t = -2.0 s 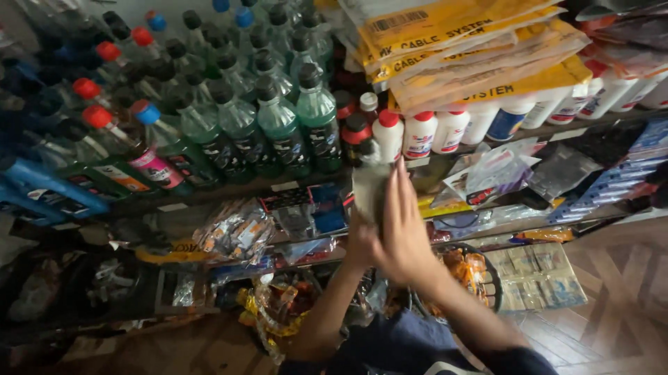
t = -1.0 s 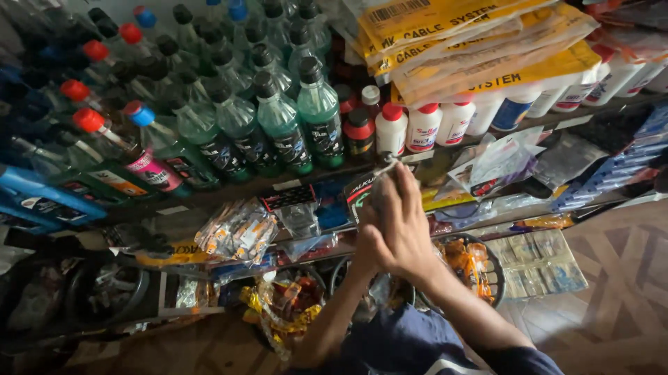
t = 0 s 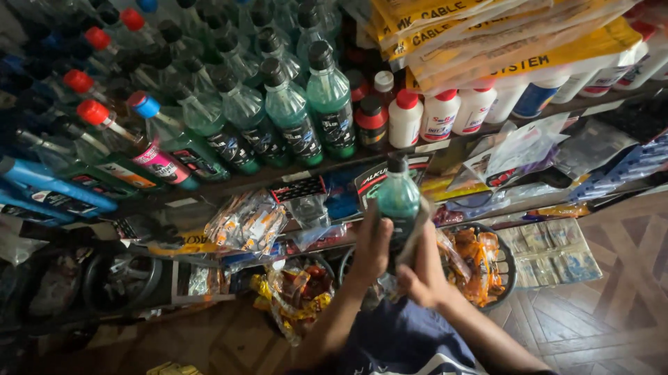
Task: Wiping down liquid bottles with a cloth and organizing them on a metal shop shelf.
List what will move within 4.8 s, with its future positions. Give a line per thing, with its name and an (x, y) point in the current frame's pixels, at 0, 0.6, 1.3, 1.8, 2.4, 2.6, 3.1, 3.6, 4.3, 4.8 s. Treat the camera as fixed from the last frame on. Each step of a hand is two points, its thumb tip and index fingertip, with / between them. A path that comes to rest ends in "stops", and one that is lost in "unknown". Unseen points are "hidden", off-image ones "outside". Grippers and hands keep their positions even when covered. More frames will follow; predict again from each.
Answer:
green liquid bottle with black cap: (398, 208) (391, 204) (382, 208) (386, 212) (370, 223) (371, 217) (393, 228) (373, 225) (384, 218) (372, 215)
grey-beige wiping cloth: (416, 229) (412, 199) (397, 247) (406, 210) (395, 232) (388, 224) (413, 250) (396, 269) (412, 242) (394, 254)
left hand: (387, 219)/(392, 196) (397, 217)/(387, 190) (365, 210)/(379, 194) (388, 231)/(375, 199) (378, 246)/(369, 209) (367, 235)/(370, 213) (396, 253)/(380, 209) (370, 243)/(369, 210) (397, 244)/(380, 205) (368, 234)/(369, 208)
right hand: (395, 271)/(418, 214) (381, 262)/(400, 206) (374, 280)/(393, 231) (384, 268)/(393, 212) (378, 283)/(383, 223) (371, 284)/(378, 217) (394, 288)/(413, 235) (383, 310)/(397, 255) (384, 289)/(407, 247) (377, 301)/(376, 251)

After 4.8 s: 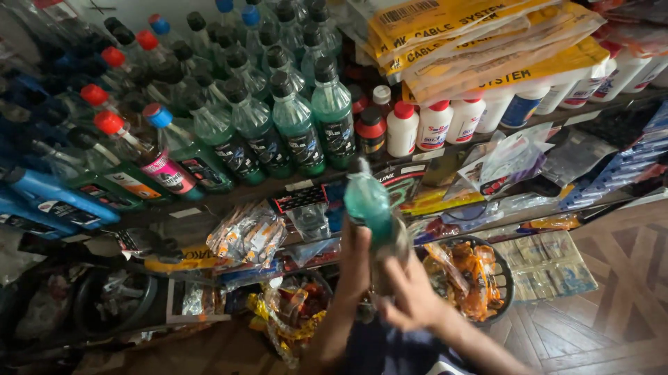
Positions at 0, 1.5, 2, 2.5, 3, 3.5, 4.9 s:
green liquid bottle with black cap: (372, 214) (361, 226) (361, 220) (360, 234) (365, 224) (384, 235) (393, 223)
grey-beige wiping cloth: (394, 252) (392, 265) (380, 251) (392, 250) (393, 265) (398, 188) (447, 200)
left hand: (369, 232)/(369, 208) (360, 243)/(362, 213) (364, 239)/(363, 219) (379, 253)/(359, 214) (383, 243)/(366, 203) (408, 262)/(392, 231) (421, 240)/(401, 211)
right hand: (380, 299)/(376, 249) (380, 314)/(389, 256) (383, 286)/(385, 228) (397, 257)/(377, 259) (402, 261)/(391, 261) (392, 224)/(390, 192) (439, 212)/(434, 197)

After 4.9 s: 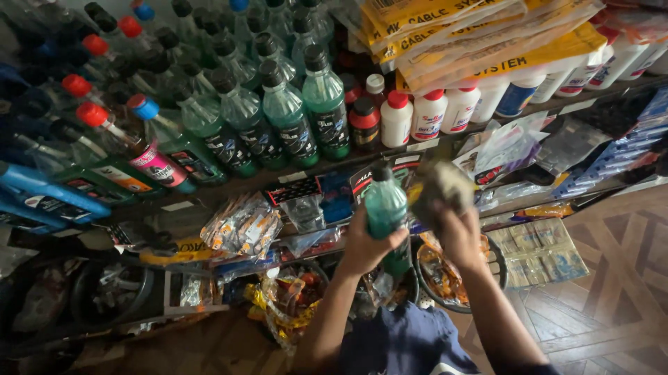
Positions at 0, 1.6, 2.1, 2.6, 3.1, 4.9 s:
green liquid bottle with black cap: (387, 215) (368, 36) outside outside outside outside
grey-beige wiping cloth: (441, 191) outside hidden hidden hidden outside
left hand: (415, 231)/(396, 202) (390, 118)/outside unknown
right hand: (433, 202)/(429, 187) outside unknown

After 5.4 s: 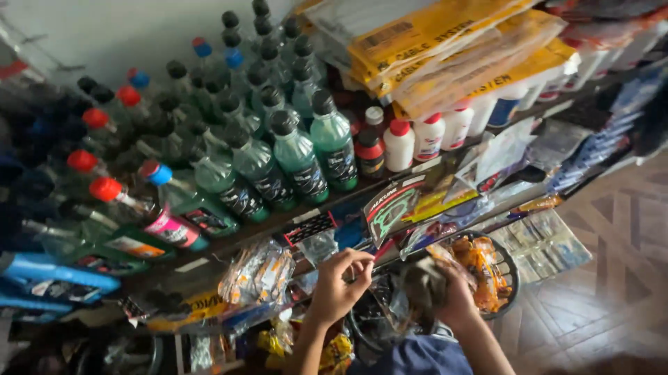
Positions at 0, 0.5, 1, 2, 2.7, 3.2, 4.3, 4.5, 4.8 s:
grey-beige wiping cloth: (422, 286) (477, 249) (499, 294) (478, 273) (463, 271) (446, 265) (447, 288) (445, 289) (449, 294)
small red and black bottle: (368, 153) (368, 153) (371, 156) (379, 164) (433, 217) (418, 228) (404, 243) (407, 243) (411, 241)
left hand: (373, 270)/(376, 261) (410, 237)/(406, 219) (382, 177)/(385, 150) (438, 201)/(411, 169) (477, 253)/(439, 210) (443, 248)/(420, 226) (427, 258)/(411, 234) (428, 260)/(413, 236) (432, 261)/(418, 235)
right hand: (441, 262)/(425, 261) (478, 237)/(480, 234) (495, 272)/(487, 270) (495, 253)/(477, 256) (480, 247)/(453, 246) (444, 268)/(444, 233) unknown

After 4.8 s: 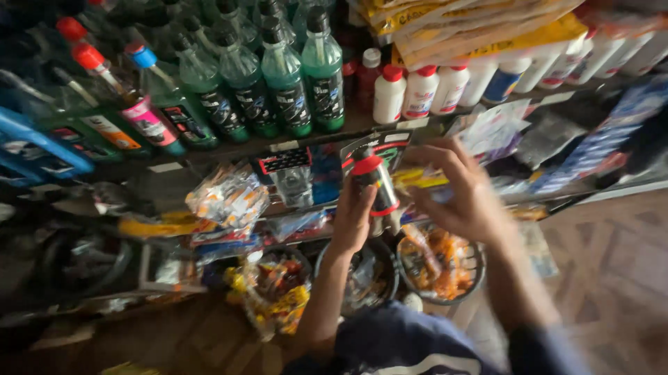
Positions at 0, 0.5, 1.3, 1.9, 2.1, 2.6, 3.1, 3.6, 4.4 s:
grey-beige wiping cloth: (386, 222) (403, 231) (397, 202) (411, 216) (408, 200) (404, 201) (430, 190) (435, 177) (441, 177)
small red and black bottle: (375, 184) (392, 194) (388, 200) (397, 204) (393, 207) (383, 200) (397, 198) (408, 186) (414, 189)
left hand: (377, 185)/(373, 164) (401, 203)/(392, 173) (407, 207)/(385, 187) (404, 204)/(391, 188) (407, 220)/(402, 196) (392, 206)/(377, 189) (410, 208)/(393, 184) (407, 192)/(407, 172) (416, 194)/(407, 176)
right hand: (407, 193)/(408, 151) (422, 207)/(412, 210) (398, 219)/(397, 204) (389, 262)/(405, 209) (383, 254)/(401, 198) (382, 265)/(399, 208) (407, 238)/(422, 185) (393, 231)/(421, 182) (412, 234)/(435, 173)

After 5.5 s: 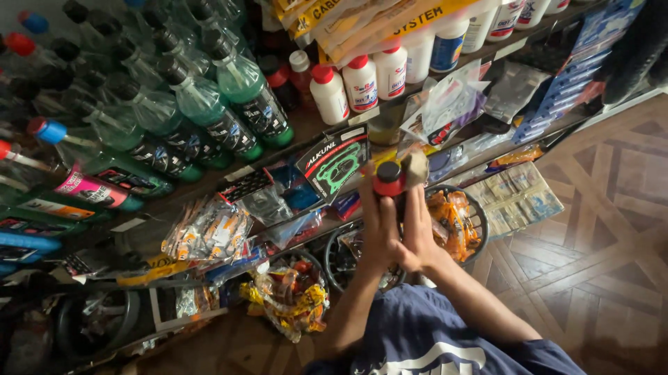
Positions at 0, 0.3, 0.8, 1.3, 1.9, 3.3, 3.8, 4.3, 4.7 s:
grey-beige wiping cloth: (415, 169) (408, 163) (380, 193) (383, 246) hidden (389, 201) (392, 200) (365, 217) (378, 226)
small red and black bottle: (389, 185) (384, 186) (355, 198) (358, 215) (397, 210) (374, 207) (383, 218) (373, 235) (373, 240)
left hand: (396, 196)/(374, 167) (391, 197)/(370, 172) (368, 191)/(352, 181) (386, 227)/(374, 206) (425, 210)/(406, 195) (396, 225)/(369, 199) (412, 240)/(382, 206) (398, 264)/(390, 243) (397, 271)/(390, 228)
right hand: (385, 240)/(404, 171) (386, 243)/(398, 168) (392, 230)/(383, 191) (386, 249)/(372, 216) (365, 246)/(368, 229) (371, 271)/(382, 202) (388, 250)/(386, 196) (371, 234)/(368, 220) (377, 246)/(369, 221)

